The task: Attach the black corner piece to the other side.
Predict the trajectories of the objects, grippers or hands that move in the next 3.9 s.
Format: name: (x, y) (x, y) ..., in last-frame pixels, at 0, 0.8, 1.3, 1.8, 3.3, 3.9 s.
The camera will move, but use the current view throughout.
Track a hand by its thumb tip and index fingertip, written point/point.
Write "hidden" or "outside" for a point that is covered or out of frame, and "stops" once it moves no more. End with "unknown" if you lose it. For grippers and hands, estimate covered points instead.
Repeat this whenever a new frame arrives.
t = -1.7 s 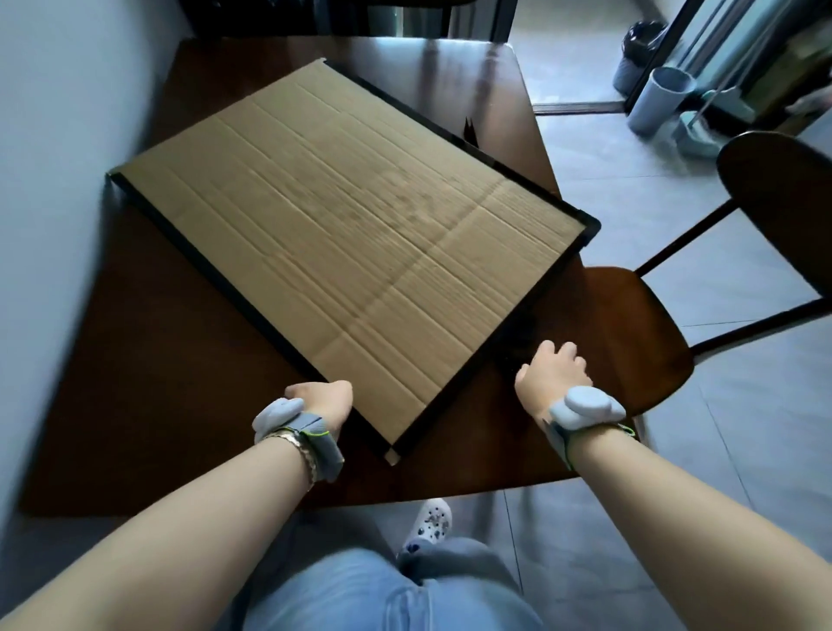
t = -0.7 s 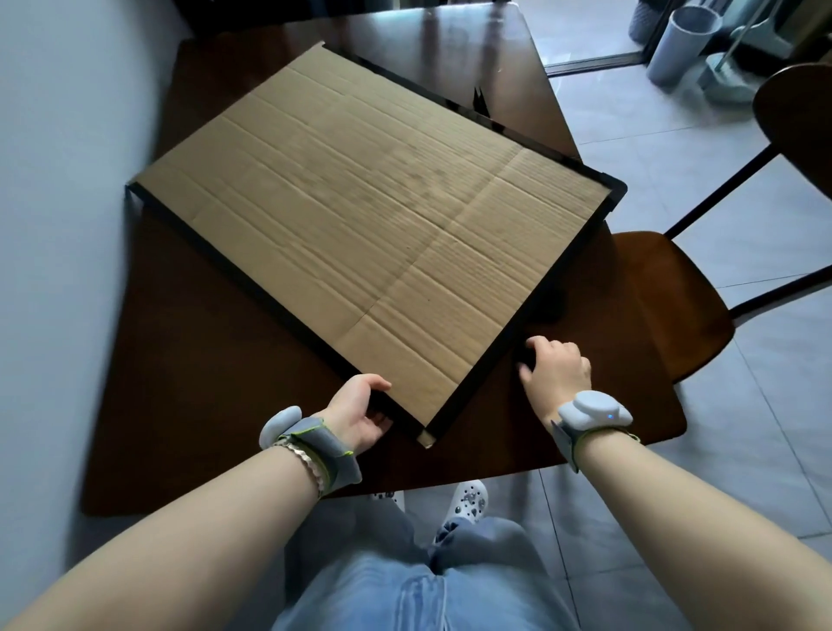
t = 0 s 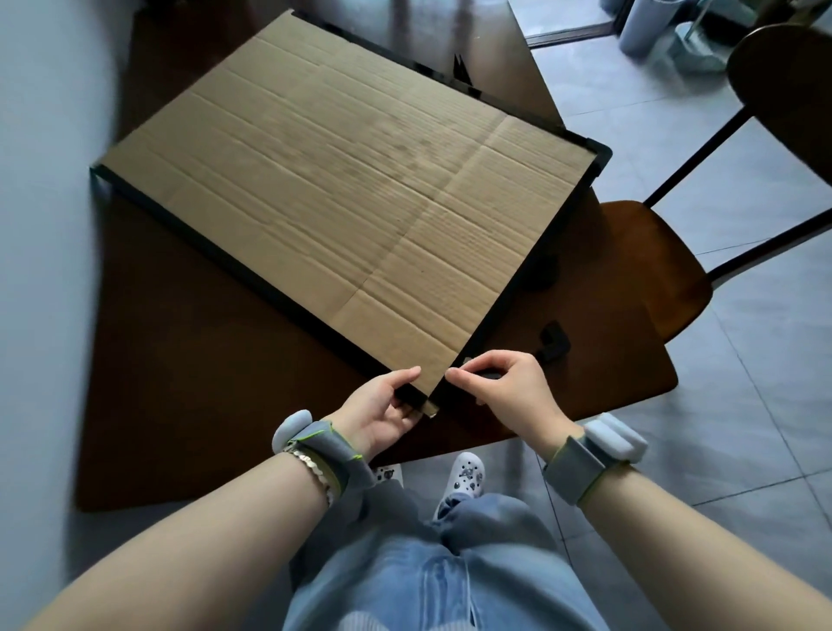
black plastic corner piece: (484, 373) (469, 417) (450, 423) (452, 419) (452, 407) (441, 411)
left hand: (427, 377)/(426, 376) (438, 416)/(417, 397) (432, 420)/(419, 405) (444, 415)/(419, 405) (432, 396)/(430, 399) (426, 385)/(417, 391)
right hand: (442, 373)/(454, 375) (474, 400)/(475, 386) (456, 410)/(450, 395) (458, 409)/(457, 399) (449, 393)/(461, 381) (446, 401)/(444, 401)

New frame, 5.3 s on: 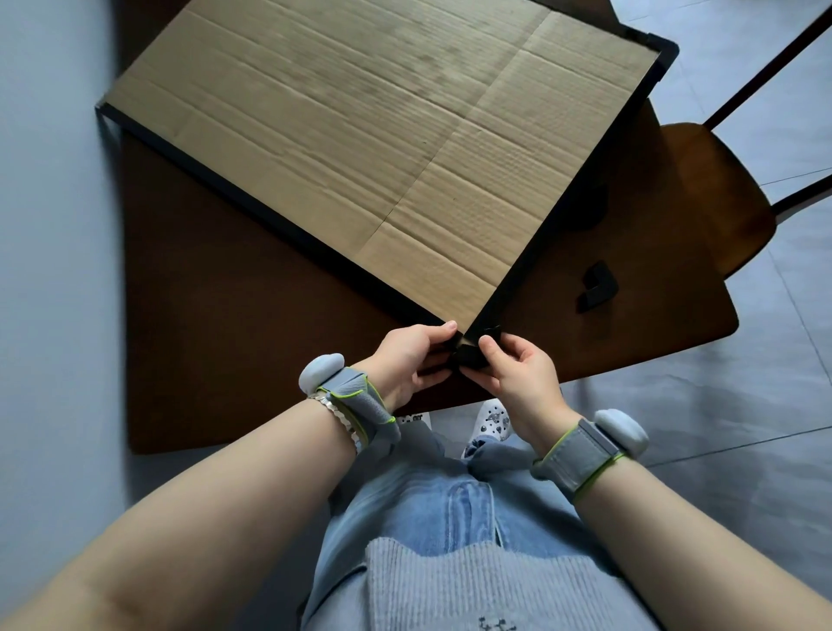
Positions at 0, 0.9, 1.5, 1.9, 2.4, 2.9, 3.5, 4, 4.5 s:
cardboard sheet with black borders: (393, 107) (396, 108) (402, 107) (395, 106) (401, 102) (396, 101) (376, 109) (369, 112) (371, 104)
black plastic corner piece: (473, 351) (455, 354) (447, 349) (455, 347) (451, 341) (453, 343) (458, 338) (446, 342) (451, 323)
left hand: (457, 328)/(456, 334) (402, 284)/(423, 293) (393, 274)/(400, 295) (392, 278)/(406, 294) (397, 277)/(416, 283) (397, 275)/(412, 280) (438, 340)/(411, 293) (426, 350)/(428, 311) (423, 310)/(420, 305)
right hand: (479, 338)/(473, 335) (461, 323)/(456, 323) (456, 317)/(459, 322) (441, 374)/(470, 289) (433, 357)/(436, 272) (479, 284)/(480, 294) (471, 268)/(448, 275) (447, 258)/(436, 273) (441, 255)/(432, 260)

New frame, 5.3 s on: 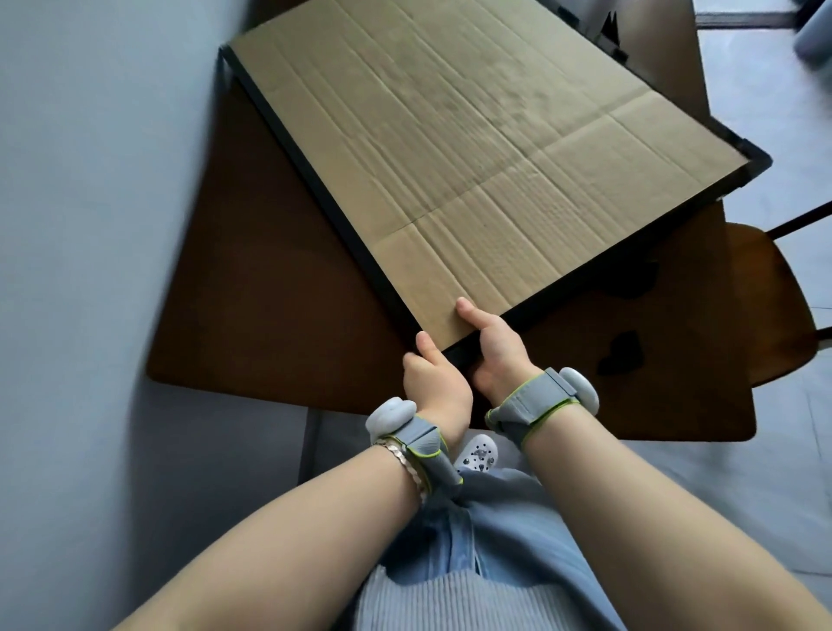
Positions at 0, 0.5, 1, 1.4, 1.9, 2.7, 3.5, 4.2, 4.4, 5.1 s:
cardboard sheet with black borders: (474, 137) (477, 147) (478, 149) (472, 143) (475, 133) (514, 64) outside outside outside (499, 66)
black plastic corner piece: (462, 358) (446, 371) (446, 373) (429, 367) (438, 358) (489, 307) outside outside outside outside
left hand: (416, 331)/(428, 356) (472, 370)/(429, 315) (464, 368)/(432, 323) (452, 359)/(433, 315) (459, 366)/(436, 292) (416, 205)/(428, 217) (657, 46)/(677, 49) (393, 48)/(393, 35) (417, 46)/(416, 36) (290, 274)/(321, 267)
right hand: (447, 306)/(448, 310) (454, 311)/(444, 323) (457, 311)/(441, 324) (445, 310)/(433, 318) (452, 296)/(444, 306) (517, 239)/(523, 259) (700, 36)/(710, 28) outside outside (523, 152)/(550, 166)

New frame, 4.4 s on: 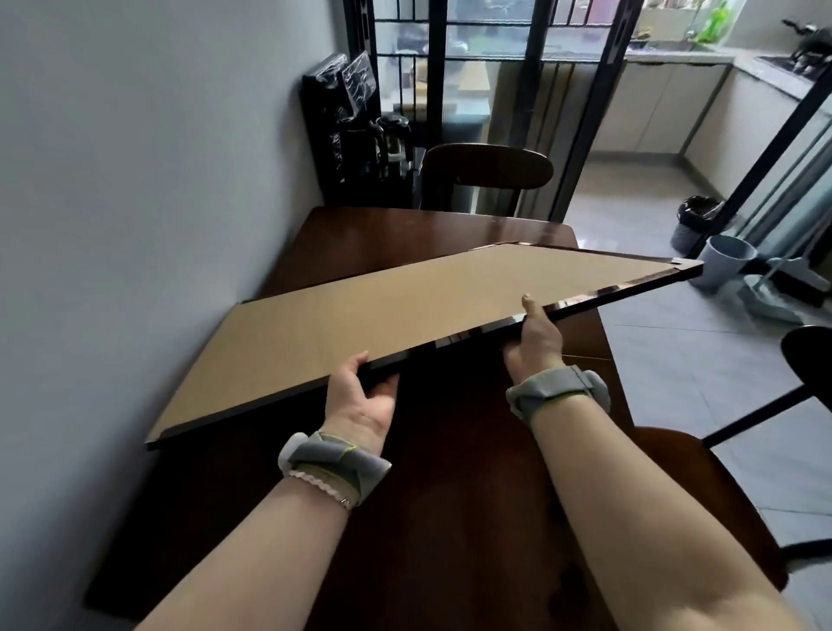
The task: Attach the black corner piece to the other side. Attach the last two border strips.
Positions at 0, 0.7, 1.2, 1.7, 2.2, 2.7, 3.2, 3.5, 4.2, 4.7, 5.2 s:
cardboard sheet with black borders: (406, 319) (447, 332) (446, 352) (438, 344) (386, 370) (392, 376) (382, 361) (387, 365) (381, 369) stops
black plastic corner piece: (689, 268) (682, 305) (689, 333) (654, 279) (523, 269) (528, 274) (509, 261) stops
long black border strip: (466, 427) (466, 427) (466, 427) (466, 427) (466, 427) (466, 427) (466, 427) (542, 396) (388, 406) (353, 525) (386, 607)
left hand: (376, 352)/(374, 352) (259, 499)/(288, 489) (336, 473)/(343, 470) (306, 425)/(297, 414) (327, 543)/(322, 513) (363, 551)/(366, 555) (373, 535)/(369, 542) (387, 536)/(384, 551) (355, 365)/(363, 374) (414, 449)/(416, 463) (388, 430)/(400, 444)
right hand: (515, 293)/(508, 300) (461, 400)/(485, 405) (424, 444)/(428, 448) (473, 435)/(467, 426) (468, 468)/(464, 456) (477, 533)/(512, 518) (493, 502)/(505, 498) (562, 449)/(570, 433) (471, 468)/(460, 458) (416, 494)/(409, 452) (412, 485)/(412, 491)

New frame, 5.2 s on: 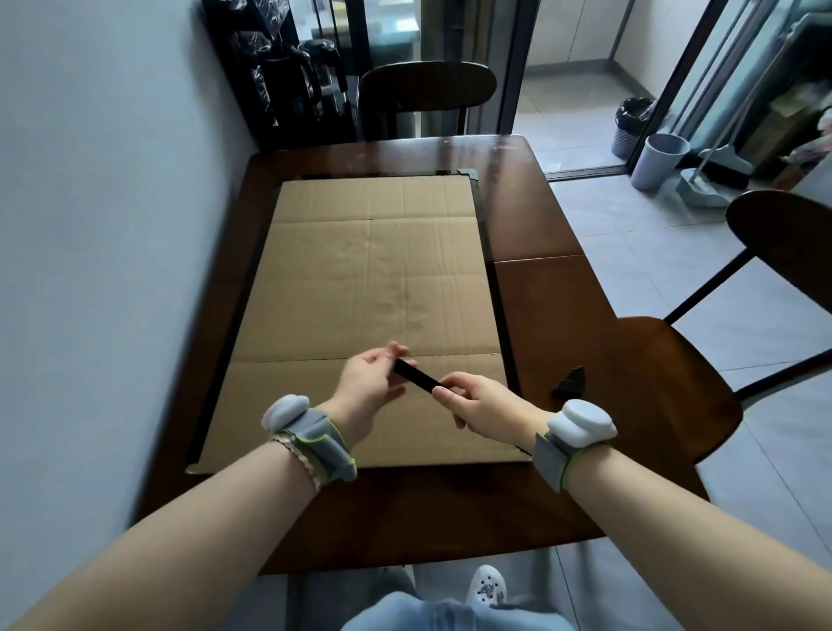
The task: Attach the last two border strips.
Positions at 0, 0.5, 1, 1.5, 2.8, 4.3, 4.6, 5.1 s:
long black border strip: (474, 414) (544, 450) (577, 485) (795, 592) (610, 539) (687, 471) (688, 477) (680, 487)
left hand: (396, 342)/(411, 351) (445, 384)/(448, 382) (487, 405)/(482, 408) (464, 494)/(481, 448) (504, 482)/(507, 479) (503, 491)/(493, 494) (489, 471)/(497, 476) (494, 470)/(497, 472)
right hand: (431, 384)/(431, 393) (456, 383)/(459, 401) (485, 398)/(482, 412) (554, 459)/(559, 471) (514, 462)/(517, 474) (530, 490)/(538, 469) (528, 488)/(541, 473) (508, 487)/(529, 458)

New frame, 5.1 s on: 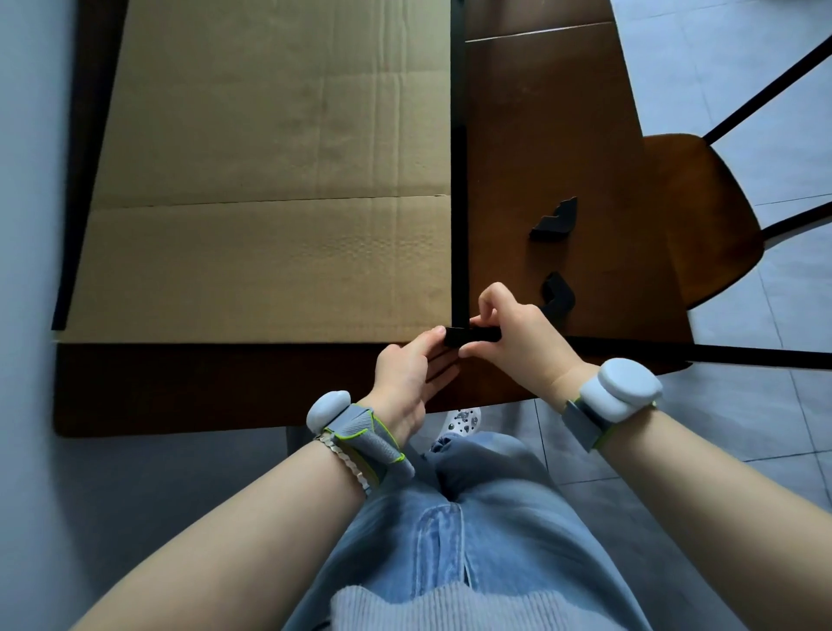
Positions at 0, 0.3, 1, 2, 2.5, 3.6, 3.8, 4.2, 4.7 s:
cardboard sheet with black borders: (283, 130) (281, 128) (275, 139) (278, 115) (278, 101) (283, 98) stops
long black border strip: (670, 351) (676, 361) (614, 355) (476, 343) (407, 333) (256, 315) (253, 313) (221, 305) (236, 304)
left hand: (445, 329)/(450, 331) (456, 341)/(440, 347) (390, 334)/(362, 336) (344, 327)/(365, 338) (314, 324)/(324, 330) (333, 312)/(361, 322) (342, 310)/(369, 319) (304, 301)/(326, 311) (325, 304)/(346, 316)
right hand: (458, 349)/(486, 316) (447, 303)/(470, 278) (427, 273)/(436, 286) (418, 266)/(429, 285) (413, 261)/(426, 279) (406, 262)/(424, 280) (402, 261)/(418, 280) (391, 257)/(399, 280) (413, 255)/(436, 274)

